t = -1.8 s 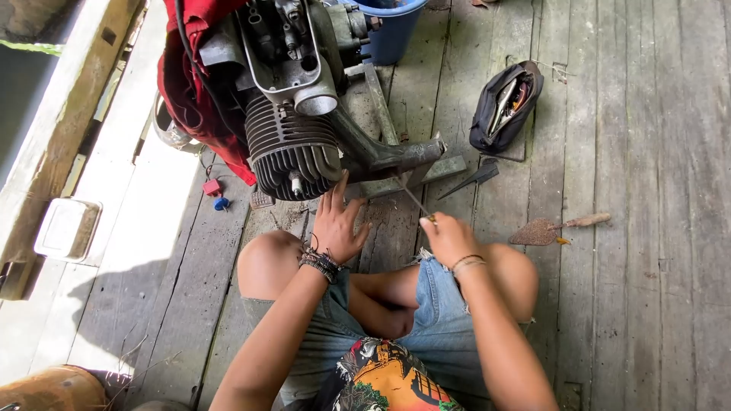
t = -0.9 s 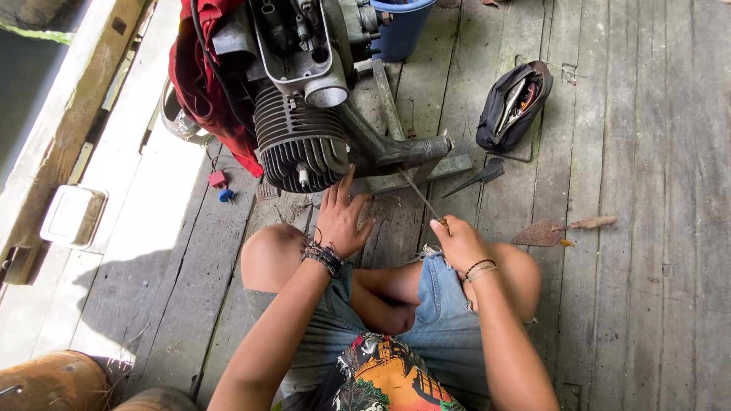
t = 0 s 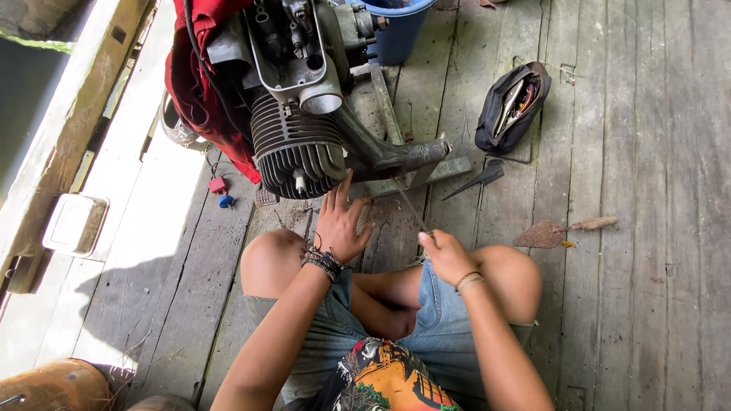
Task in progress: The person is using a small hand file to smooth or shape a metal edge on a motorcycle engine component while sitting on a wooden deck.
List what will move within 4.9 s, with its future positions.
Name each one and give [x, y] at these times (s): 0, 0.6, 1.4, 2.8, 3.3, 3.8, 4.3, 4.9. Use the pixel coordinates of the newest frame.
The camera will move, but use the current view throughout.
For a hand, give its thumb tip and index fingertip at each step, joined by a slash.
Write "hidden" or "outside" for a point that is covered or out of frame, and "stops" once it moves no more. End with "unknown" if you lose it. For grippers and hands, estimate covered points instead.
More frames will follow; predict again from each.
thin metal hand file: [416, 216] [413, 218] [402, 196] [413, 195] [417, 194] [417, 192] [405, 196] [401, 193]
right hand: [423, 236]/[428, 251] [418, 238]/[424, 256] [405, 210]/[406, 226] [417, 209]/[424, 221] [425, 212]/[432, 220] [424, 209]/[432, 221] [418, 214]/[411, 201] [411, 212]/[405, 199]

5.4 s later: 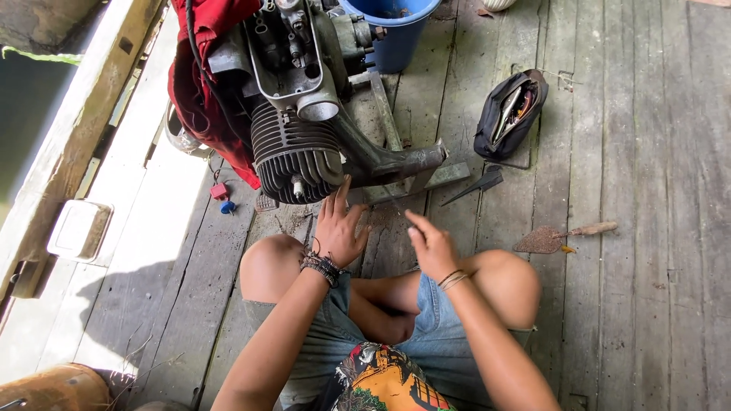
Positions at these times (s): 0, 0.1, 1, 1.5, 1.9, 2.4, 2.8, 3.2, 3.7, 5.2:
thin metal hand file: [400, 209] [402, 208] [400, 201] [411, 203] [399, 211] [398, 213] [411, 212] [413, 216] [410, 220] [400, 218]
right hand: [414, 231]/[405, 212] [420, 228]/[409, 209] [416, 226]/[406, 205] [427, 231]/[418, 212] [417, 239]/[407, 222] [416, 245]/[407, 226] [427, 242]/[420, 223] [426, 245]/[419, 227] [422, 247]/[415, 232] [418, 246]/[409, 234]

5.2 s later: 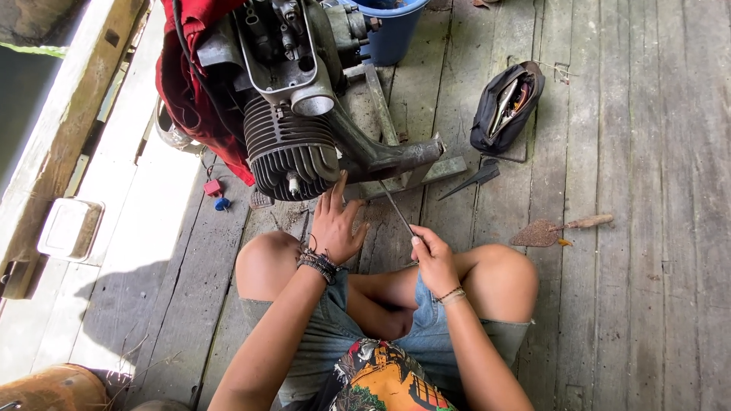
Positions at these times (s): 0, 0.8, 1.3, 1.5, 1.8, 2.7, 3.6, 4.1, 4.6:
right hand: [417, 241]/[408, 228] [414, 238]/[406, 226] [415, 237]/[405, 225] [415, 233]/[406, 222] [412, 234]/[403, 223] [414, 229]/[407, 220] [403, 228]/[396, 221] [406, 222]/[400, 215] [411, 220]/[406, 213]

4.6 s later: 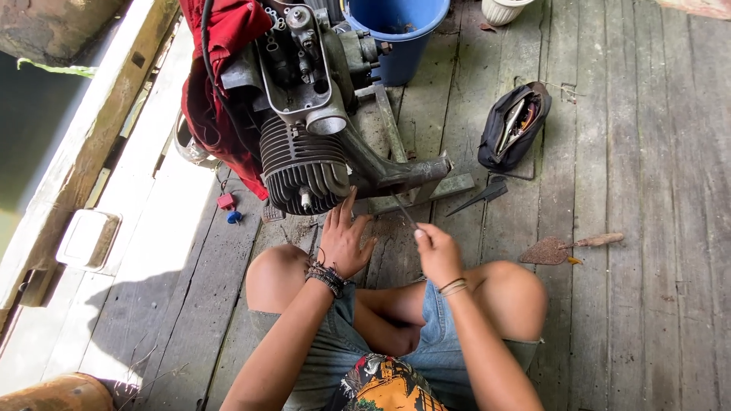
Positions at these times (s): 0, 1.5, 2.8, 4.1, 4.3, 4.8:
right hand: [418, 233]/[413, 226] [426, 254]/[416, 247] [429, 257]/[420, 248] stops

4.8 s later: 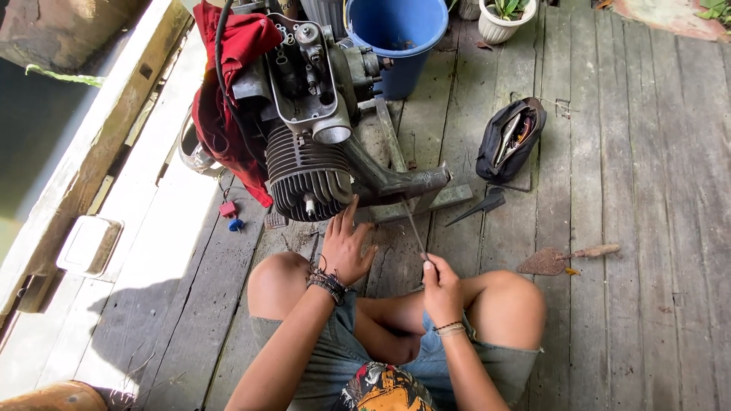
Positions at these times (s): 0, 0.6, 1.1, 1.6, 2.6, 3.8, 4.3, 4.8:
thin metal hand file: [416, 233] [421, 235] [416, 232] [409, 222] [416, 216] [421, 226] stops
right hand: [428, 266]/[422, 256] [435, 268]/[433, 256] [431, 258]/[427, 252] [419, 236]/[415, 233] [434, 227]/[427, 227] [449, 244]/[442, 244] [444, 232]/[439, 230] [443, 240]/[437, 239]

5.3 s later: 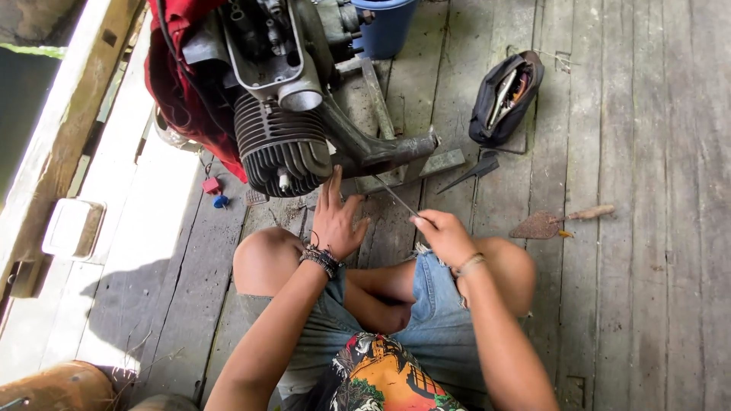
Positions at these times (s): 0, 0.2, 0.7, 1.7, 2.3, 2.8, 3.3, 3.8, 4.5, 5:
thin metal hand file: [400, 200] [392, 200] [402, 203] [402, 205] [389, 204] [399, 208] [403, 208] [400, 217] [391, 215] [388, 215]
left hand: [365, 218]/[359, 199] [365, 219]/[358, 199] [362, 221]/[358, 200] [368, 224]/[361, 205] [368, 227]/[361, 206] stops
right hand: [416, 222]/[413, 217] [403, 220]/[398, 218] [419, 225]/[410, 224] [424, 228]/[417, 228] [399, 226]/[389, 226] [410, 228]/[399, 227] [413, 235]/[403, 235] [406, 243]/[397, 245] [401, 245]/[392, 243] [400, 246]/[388, 246]

